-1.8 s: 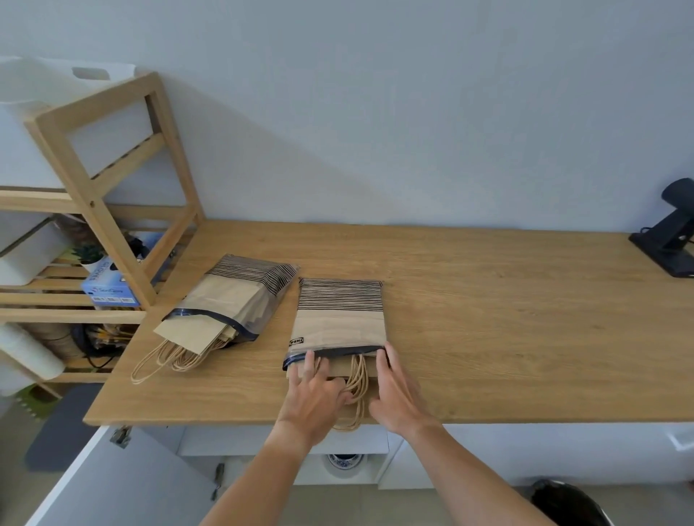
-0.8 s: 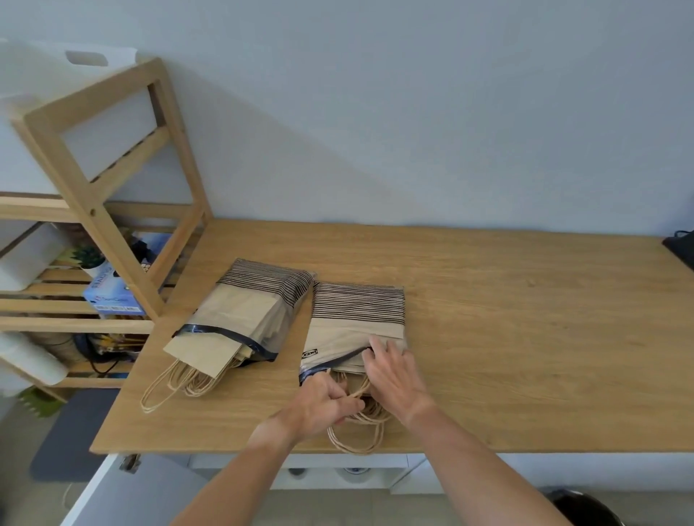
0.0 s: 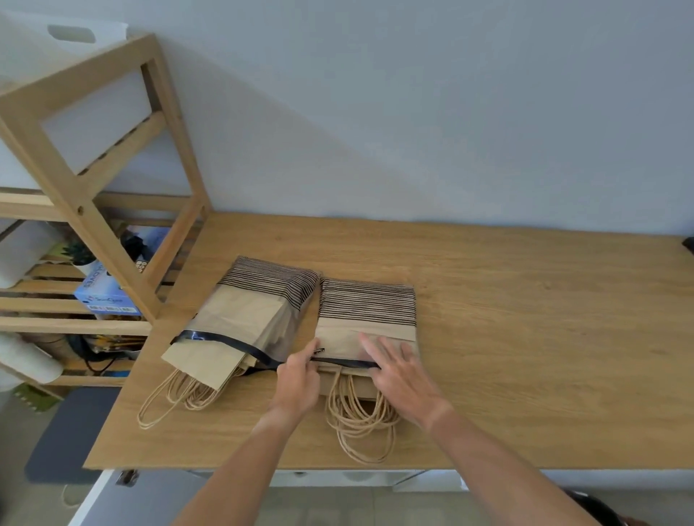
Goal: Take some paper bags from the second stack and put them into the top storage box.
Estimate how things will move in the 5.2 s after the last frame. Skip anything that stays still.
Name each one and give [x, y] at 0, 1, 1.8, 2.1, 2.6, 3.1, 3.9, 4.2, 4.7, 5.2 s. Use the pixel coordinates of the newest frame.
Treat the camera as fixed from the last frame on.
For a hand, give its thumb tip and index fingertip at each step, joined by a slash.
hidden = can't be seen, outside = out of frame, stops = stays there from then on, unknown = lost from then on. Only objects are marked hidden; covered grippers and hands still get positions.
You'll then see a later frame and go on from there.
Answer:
striped plastic pack of wide paper bags: [367, 330] [374, 329] [376, 340] [380, 345] [383, 341] [385, 329] [391, 331] [384, 325] [387, 323] [383, 317]
left hand: [308, 362]/[313, 336] [323, 343]/[312, 340] [338, 392]/[320, 387] [344, 390]/[329, 393] [343, 389]/[345, 397] [359, 389]/[352, 380] [355, 388]/[353, 379] [332, 387]/[326, 366] [341, 386]/[359, 359] [333, 385]/[364, 350]
right hand: [395, 388]/[388, 381] [379, 389]/[377, 381] [372, 396]/[377, 386] [405, 412]/[365, 384] [356, 396]/[366, 407] [391, 402]/[388, 413] [387, 392]/[389, 405] [363, 413]/[379, 409] [417, 362]/[427, 341] [429, 355]/[426, 365]

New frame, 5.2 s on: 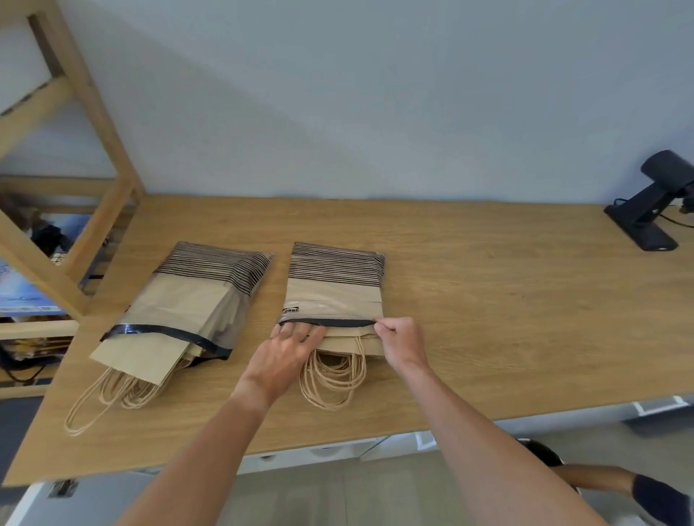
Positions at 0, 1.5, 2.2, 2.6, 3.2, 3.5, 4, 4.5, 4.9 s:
striped plastic pack of wide paper bags: [334, 295] [311, 308] [307, 308] [308, 311] [298, 313] [300, 317] [298, 309] [306, 304] [310, 293]
bunch of brown paper bags: hidden hidden [324, 368] [323, 368] [309, 374] [310, 381] [301, 381] [297, 392] [310, 367]
left hand: [286, 367]/[316, 329] [275, 390]/[311, 353] [273, 394]/[313, 354] [309, 383]/[337, 347] [289, 379]/[312, 356] [282, 410]/[322, 368] [276, 437]/[311, 371] [268, 454]/[304, 407] [275, 399]/[328, 365]
right hand: [380, 328]/[378, 338] [333, 312]/[349, 328] [333, 299]/[349, 325] [330, 308]/[341, 326] [309, 320]/[330, 335] [318, 295]/[329, 324] [318, 297]/[328, 319] [325, 302]/[342, 318] [355, 295]/[361, 316]

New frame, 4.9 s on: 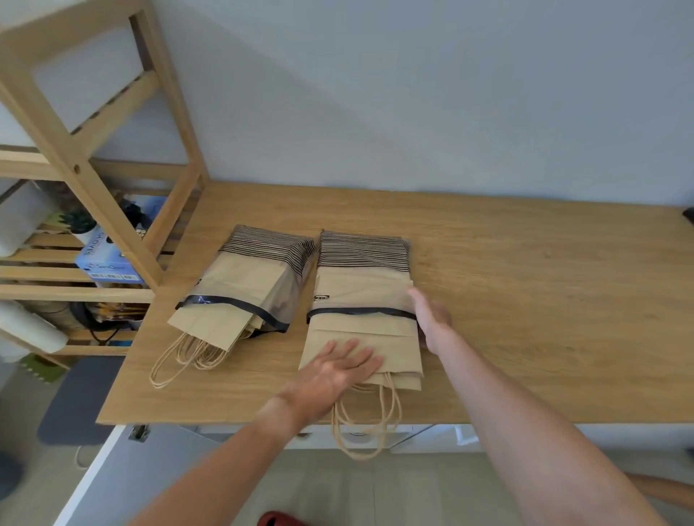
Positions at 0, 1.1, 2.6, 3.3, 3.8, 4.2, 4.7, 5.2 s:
striped plastic pack of wide paper bags: [363, 279] [374, 311] stops
bunch of brown paper bags: [362, 349] [371, 432] [302, 353] [286, 348] [304, 344] [304, 359] [291, 351] [295, 347]
left hand: [327, 376]/[380, 349] outside/[389, 481] [303, 373]/[300, 335] [268, 357]/[284, 364] [284, 363]/[304, 357] [283, 383]/[288, 392] [279, 326]/[288, 352] [303, 334]/[309, 336]
right hand: [407, 285]/[410, 306] [392, 376]/[396, 371] [304, 315]/[307, 286] [287, 274]/[286, 277] [320, 291]/[320, 285] [320, 290]/[321, 287] [289, 316]/[281, 322] [308, 302]/[285, 326]

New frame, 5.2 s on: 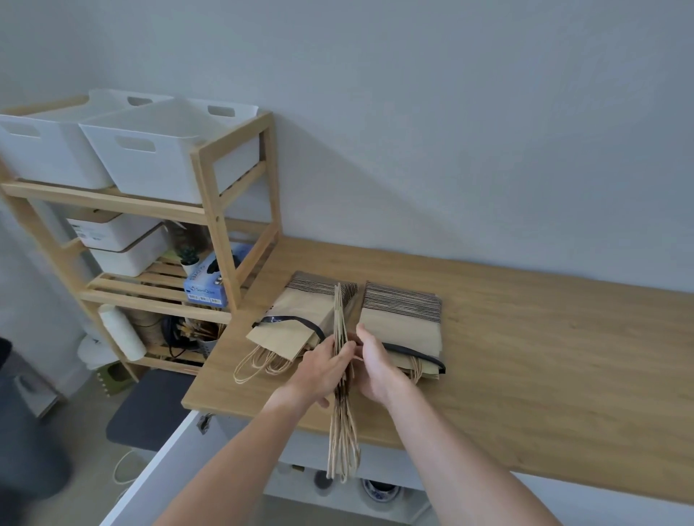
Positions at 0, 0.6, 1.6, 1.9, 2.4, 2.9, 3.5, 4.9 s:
bunch of brown paper bags: [343, 356] [355, 349] [347, 346] [352, 344] [348, 352] [356, 329] [323, 357] [324, 330]
left hand: [352, 341]/[354, 347] [353, 330]/[357, 329] [342, 326]/[345, 314] [363, 335]/[337, 308] [317, 398]/[346, 365] [310, 333]/[311, 323] [294, 345]/[283, 336] [285, 320]/[290, 306]
right hand: [355, 325]/[334, 343] [348, 316]/[343, 320] [359, 305]/[342, 324] [369, 311]/[357, 335] [361, 343]/[356, 336] [385, 325]/[366, 322] [383, 325]/[368, 338] [345, 321]/[343, 303]

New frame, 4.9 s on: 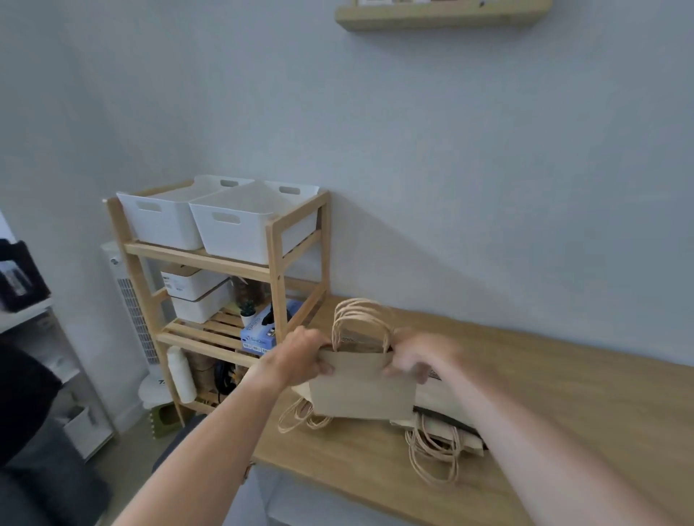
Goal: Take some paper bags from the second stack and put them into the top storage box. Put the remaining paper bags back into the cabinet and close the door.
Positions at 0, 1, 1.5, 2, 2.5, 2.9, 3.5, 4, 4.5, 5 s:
striped plastic pack of narrow paper bags: [304, 393] [304, 393] [304, 393] [304, 393] [304, 393] [304, 393] [337, 337] [321, 411] outside outside
bunch of brown paper bags: [363, 382] [252, 189] [262, 213] [258, 217] [253, 208] [253, 208] hidden hidden hidden hidden
left hand: [329, 370]/[334, 357] [228, 196]/[233, 197] [228, 218]/[240, 222] [240, 203]/[245, 200] [291, 188]/[287, 190] [351, 246]/[349, 238] [333, 361]/[322, 358] [321, 416]/[312, 424] [304, 514]/[290, 507] outside
right hand: [383, 375]/[382, 359] [286, 187]/[280, 193] [274, 234]/[276, 230] [271, 240]/[268, 226] [318, 199]/[333, 191] [364, 261]/[380, 253] [348, 367]/[379, 354] [343, 424]/[365, 404] outside/[369, 494] outside

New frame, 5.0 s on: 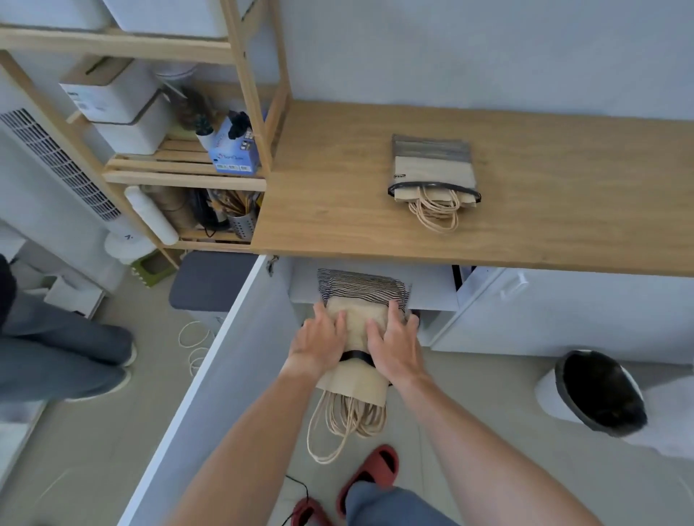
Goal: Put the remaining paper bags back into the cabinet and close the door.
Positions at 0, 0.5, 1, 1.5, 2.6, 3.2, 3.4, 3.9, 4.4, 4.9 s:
striped plastic pack of wide paper bags: [434, 170] [434, 170] [434, 170] [434, 170] [434, 170] [434, 170] [434, 170] [428, 177] [426, 177] [414, 217]
striped plastic pack of narrow paper bags: [357, 329] [345, 416] [339, 381] [344, 295] [332, 271] [351, 272] stops
left hand: [341, 311]/[328, 312] [351, 476]/[317, 394] [339, 414]/[311, 364] [338, 321]/[322, 290] [318, 292]/[310, 273] [334, 274]/[332, 264] [360, 225]/[359, 220] [429, 206]/[421, 168] [432, 192]/[416, 170] [405, 223]/[392, 218]
right hand: [372, 319]/[394, 297] [355, 400]/[372, 379] [345, 371]/[373, 365] [340, 307]/[357, 289] [334, 290]/[348, 277] [390, 266]/[404, 255] [431, 221]/[444, 213] [454, 211]/[447, 173] [440, 179]/[456, 181] [420, 226]/[450, 208]

